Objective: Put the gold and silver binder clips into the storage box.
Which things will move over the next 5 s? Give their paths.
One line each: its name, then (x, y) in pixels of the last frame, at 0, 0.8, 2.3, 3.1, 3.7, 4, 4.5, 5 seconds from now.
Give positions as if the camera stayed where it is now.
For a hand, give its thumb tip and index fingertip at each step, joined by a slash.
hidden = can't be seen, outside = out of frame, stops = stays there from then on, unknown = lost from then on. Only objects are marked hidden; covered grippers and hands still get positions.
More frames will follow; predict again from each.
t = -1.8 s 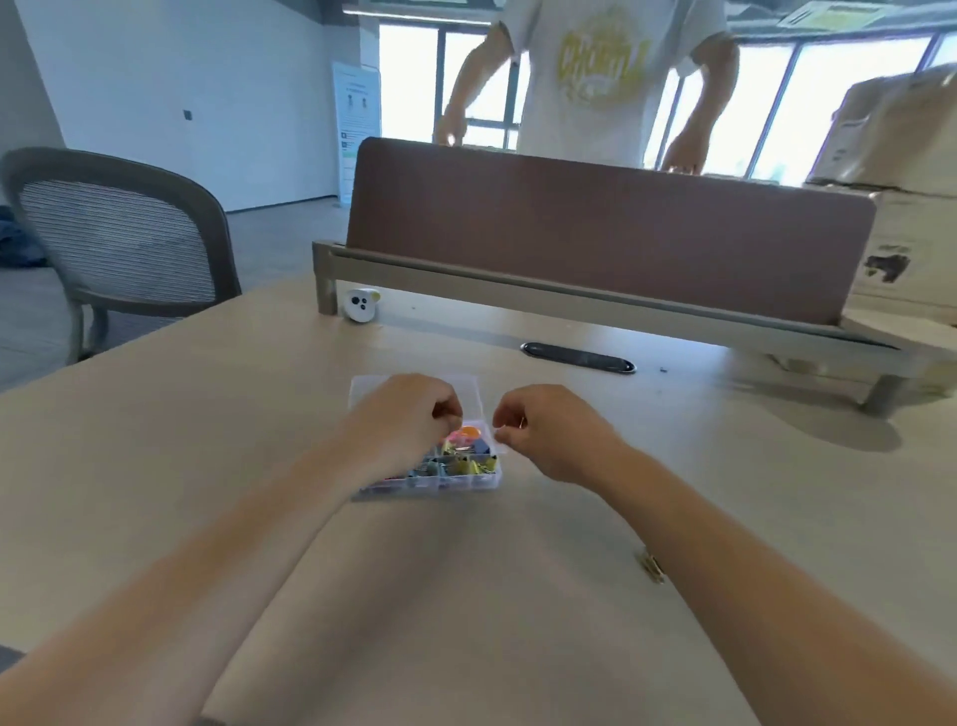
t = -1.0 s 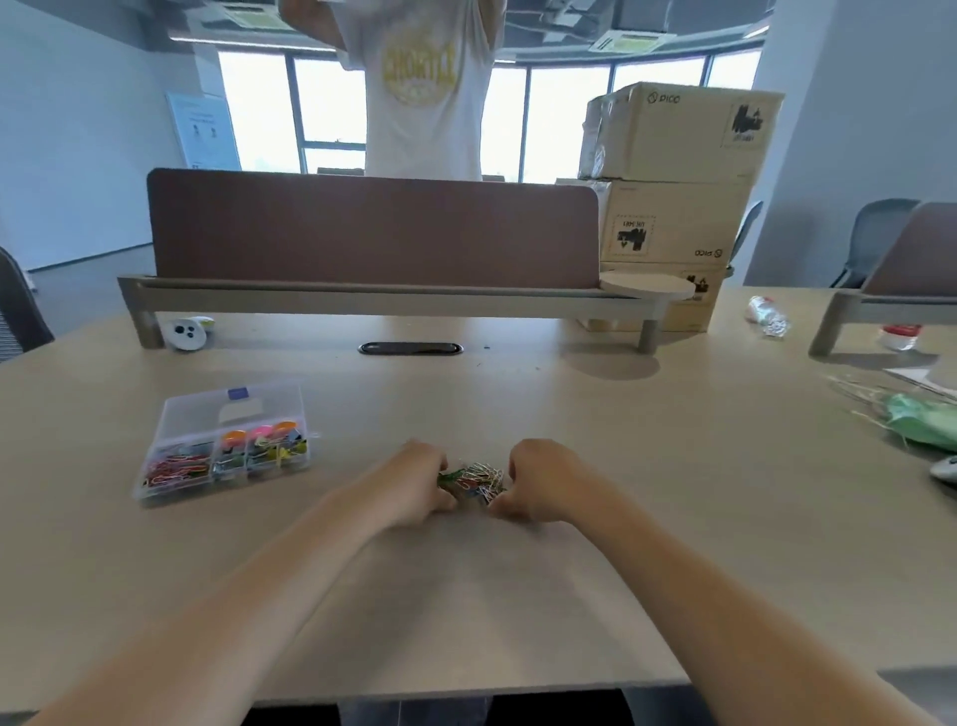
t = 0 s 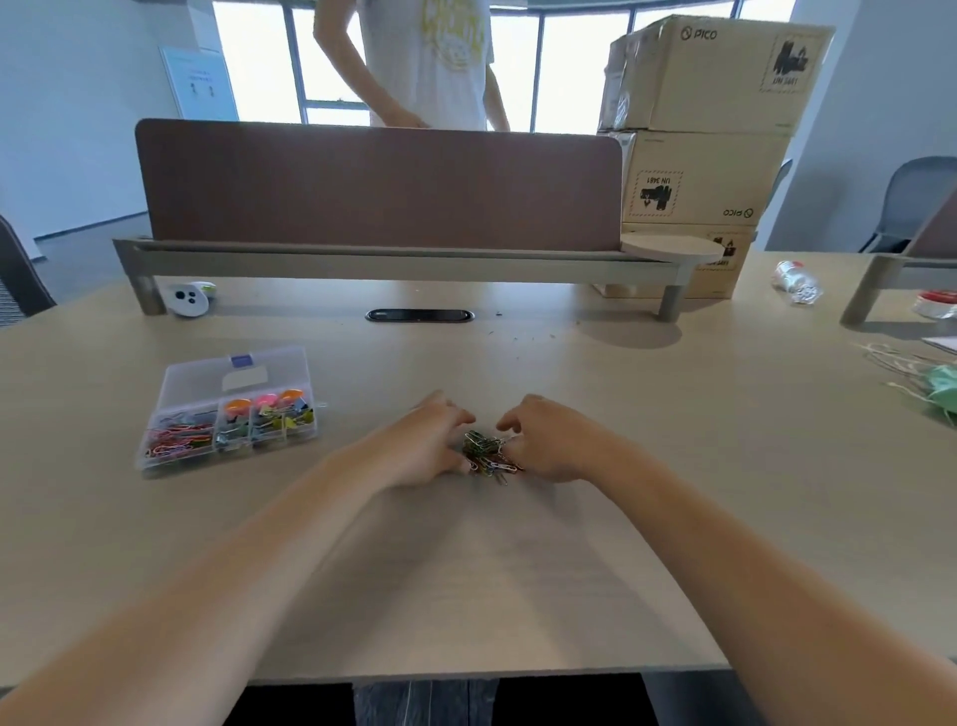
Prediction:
pile of green and gold paper clips: (487, 454) (496, 458) (504, 465) stops
bunch of gold and silver paper clips: hidden (488, 442) (317, 401) (202, 390) (188, 392) (171, 399) (170, 410) (185, 413)
left hand: (469, 464)/(472, 413) (478, 443)/(482, 444) (281, 399)/(278, 404) (185, 399)/(189, 400) (168, 393)/(179, 392) (151, 388)/(158, 390) (160, 399)/(163, 401) (166, 403)/(173, 405)
right hand: (504, 443)/(495, 424) (506, 440)/(499, 433) (333, 396)/(325, 395) (206, 386)/(199, 381) (194, 389)/(183, 385) (177, 394)/(163, 392) (175, 401)/(158, 398) (186, 388)/(170, 394)

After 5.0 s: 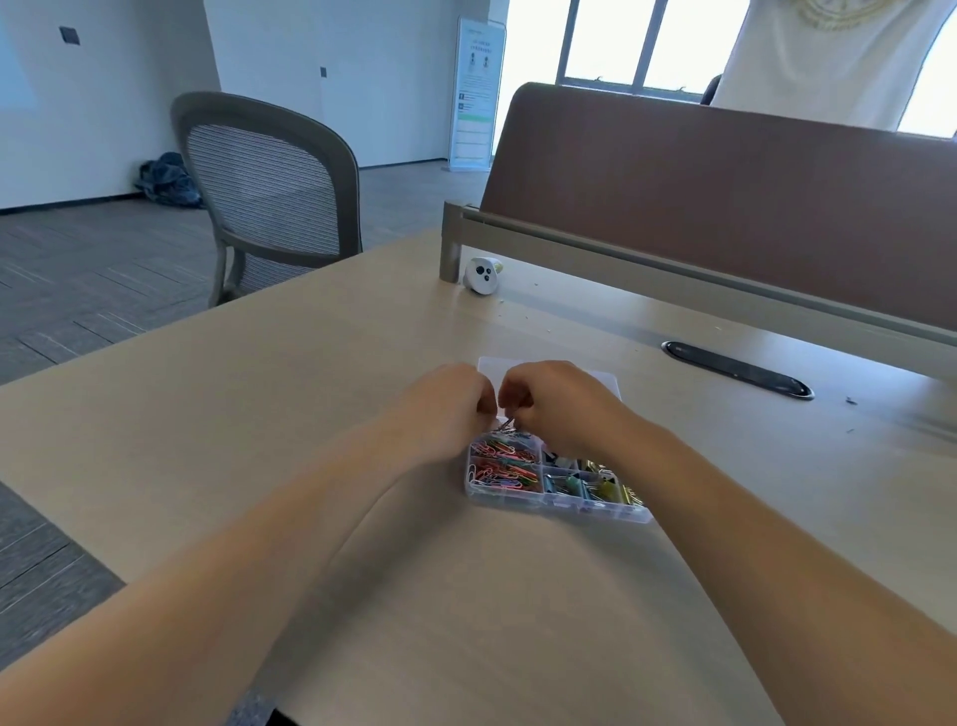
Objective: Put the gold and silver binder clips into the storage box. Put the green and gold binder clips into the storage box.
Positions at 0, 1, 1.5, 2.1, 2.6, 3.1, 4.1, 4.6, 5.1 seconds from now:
pile of green and gold paper clips: (851, 644) (851, 644) (845, 633) (852, 646) (859, 635) (890, 646) (939, 678) (951, 704) (951, 704)
bunch of metallic paper clips: hidden hidden hidden hidden hidden hidden outside outside (874, 585)
left hand: (492, 410)/(494, 413) (849, 525)/(814, 524) (886, 656)/(883, 666) (902, 713)/(863, 647) (934, 711)/(907, 679) (927, 675)/(940, 686) (925, 674)/(933, 690) (946, 658)/(946, 666) (838, 567)/(823, 568)
right hand: (516, 403)/(497, 402) (889, 547)/(847, 536) outside outside outside/(948, 678) outside outside outside (891, 584)/(900, 594)

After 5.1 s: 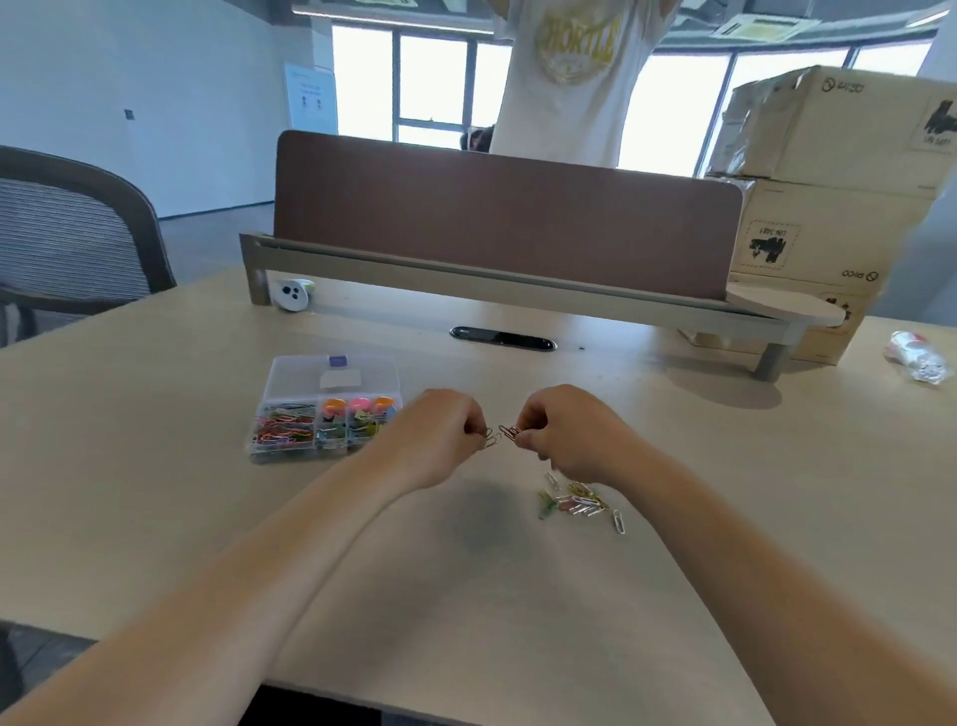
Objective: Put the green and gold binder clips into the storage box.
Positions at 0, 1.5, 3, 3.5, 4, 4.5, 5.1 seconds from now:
bunch of metallic paper clips: (504, 434) (284, 393) (296, 406) hidden hidden hidden hidden
left hand: (486, 429)/(485, 435) (266, 382)/(277, 383) (286, 385)/(298, 382) (480, 419)/(482, 423) (544, 486)/(558, 473) (534, 487)/(558, 486) (540, 487)/(563, 496)
right hand: (515, 431)/(521, 436) (291, 388)/(296, 389) (330, 377)/(312, 378) (520, 414)/(503, 419) (628, 521)/(644, 525) (610, 496)/(607, 508) (610, 497)/(585, 506)

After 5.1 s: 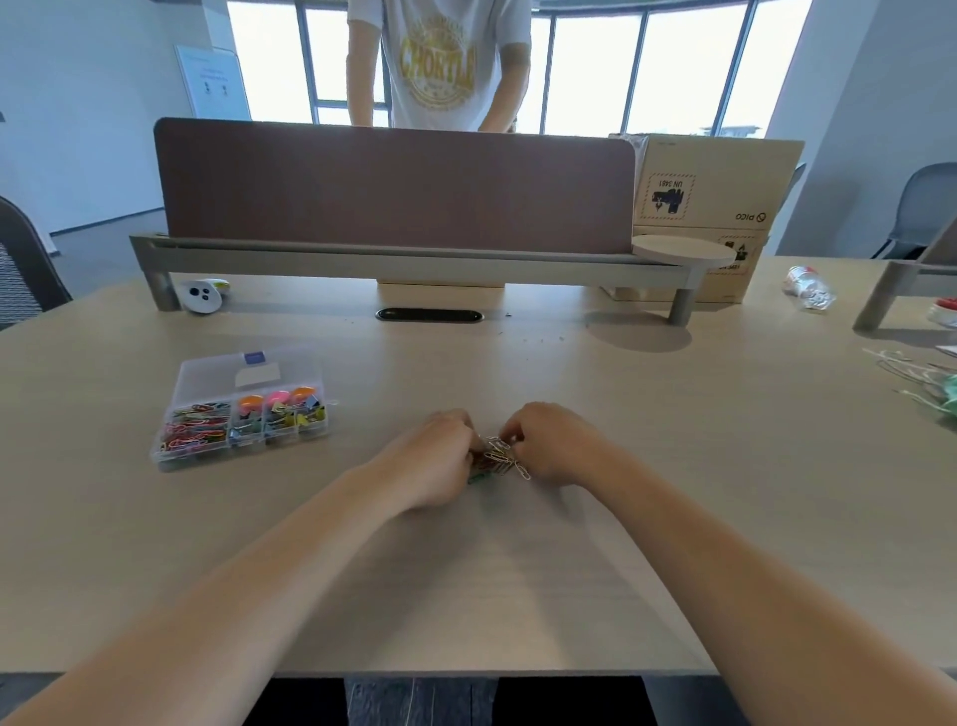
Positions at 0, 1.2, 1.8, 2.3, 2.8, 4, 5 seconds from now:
pile of green and gold paper clips: (496, 458) (491, 461) (497, 466) hidden hidden (464, 435) (464, 435)
bunch of gold paper clips: hidden hidden (494, 461) (498, 449) (502, 455) (348, 408) (191, 403)
left hand: (461, 450)/(486, 455) (463, 451)/(467, 455) (494, 470)/(495, 461) (494, 462)/(482, 470) (484, 456)/(490, 464) (328, 403)/(323, 417) (164, 393)/(170, 400)
right hand: (528, 449)/(507, 461) (520, 441)/(504, 467) (505, 472)/(514, 473) (512, 459)/(513, 465) (514, 456)/(530, 461) (363, 408)/(383, 419) (205, 389)/(213, 397)

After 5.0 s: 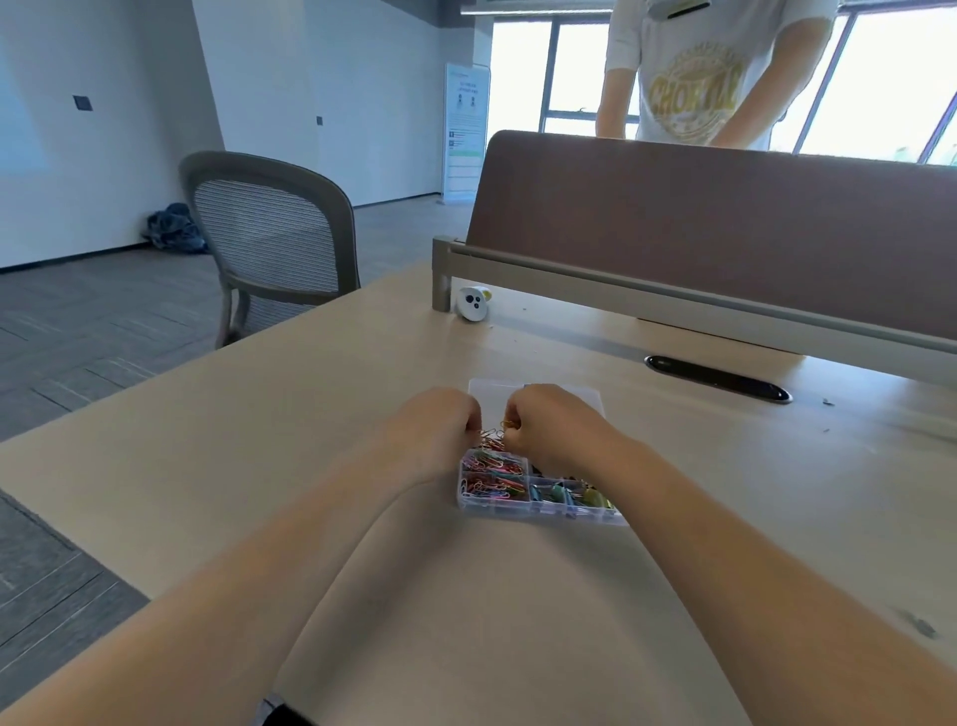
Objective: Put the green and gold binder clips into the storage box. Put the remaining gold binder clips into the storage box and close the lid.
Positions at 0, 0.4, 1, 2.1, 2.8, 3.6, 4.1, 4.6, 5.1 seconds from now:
pile of green and gold paper clips: (917, 624) (917, 624) (917, 624) (917, 624) (875, 666) (893, 674) (891, 674) (883, 665) (878, 648)
left hand: (473, 423)/(472, 430) (475, 424)/(479, 428) (476, 423)/(484, 426) (787, 551)/(777, 558) (808, 623)/(811, 629) (860, 671)/(866, 672) (851, 657)/(861, 667) (856, 647)/(874, 661) (856, 638)/(854, 613)
right hand: (509, 430)/(515, 440) (499, 432)/(501, 434) (506, 431)/(496, 433) (834, 561)/(821, 564) outside (912, 688)/(917, 675) (932, 692)/(929, 698) (911, 661)/(892, 658) (934, 651)/(906, 646)

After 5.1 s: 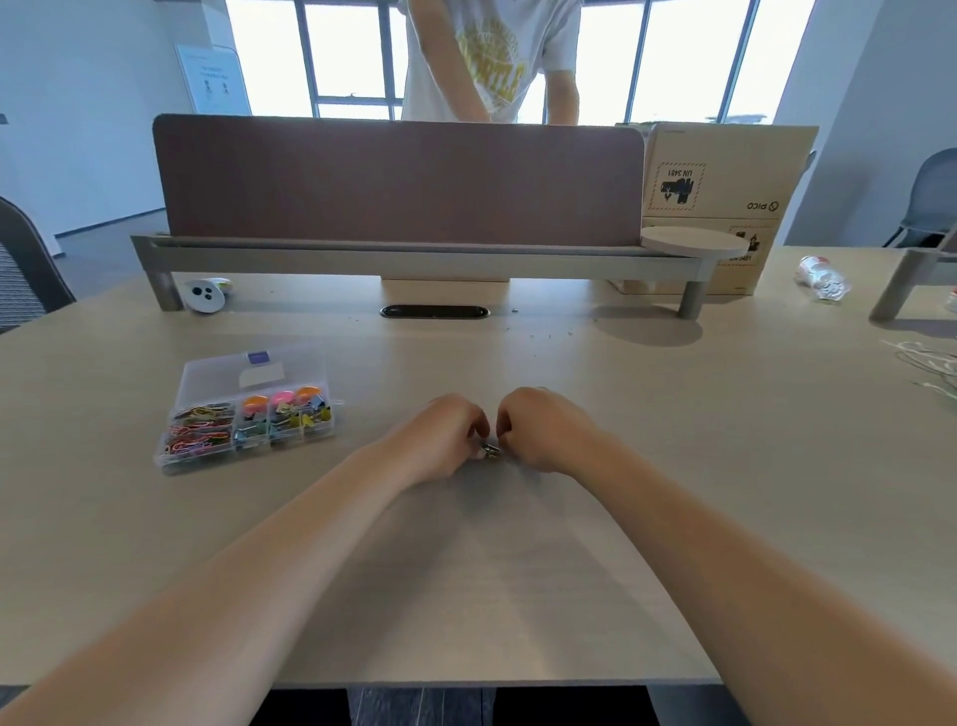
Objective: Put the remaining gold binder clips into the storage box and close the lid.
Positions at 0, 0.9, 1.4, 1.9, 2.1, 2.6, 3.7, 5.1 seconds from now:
pile of green and gold paper clips: (490, 449) (488, 450) (487, 452) (513, 430) (508, 425) (500, 427) (203, 401) (224, 416)
left hand: (482, 449)/(486, 435) (476, 444)/(476, 447) (477, 450)/(482, 450) (485, 433)/(485, 434) (489, 420)/(492, 423) (481, 424)/(485, 425) (188, 391)/(188, 394) (207, 403)/(221, 414)
right hand: (513, 437)/(505, 442) (510, 445)/(506, 455) (501, 449)/(499, 457) (537, 410)/(527, 413) (522, 417)/(518, 404) (524, 431)/(515, 431) (239, 400)/(242, 399) (243, 399)/(244, 409)

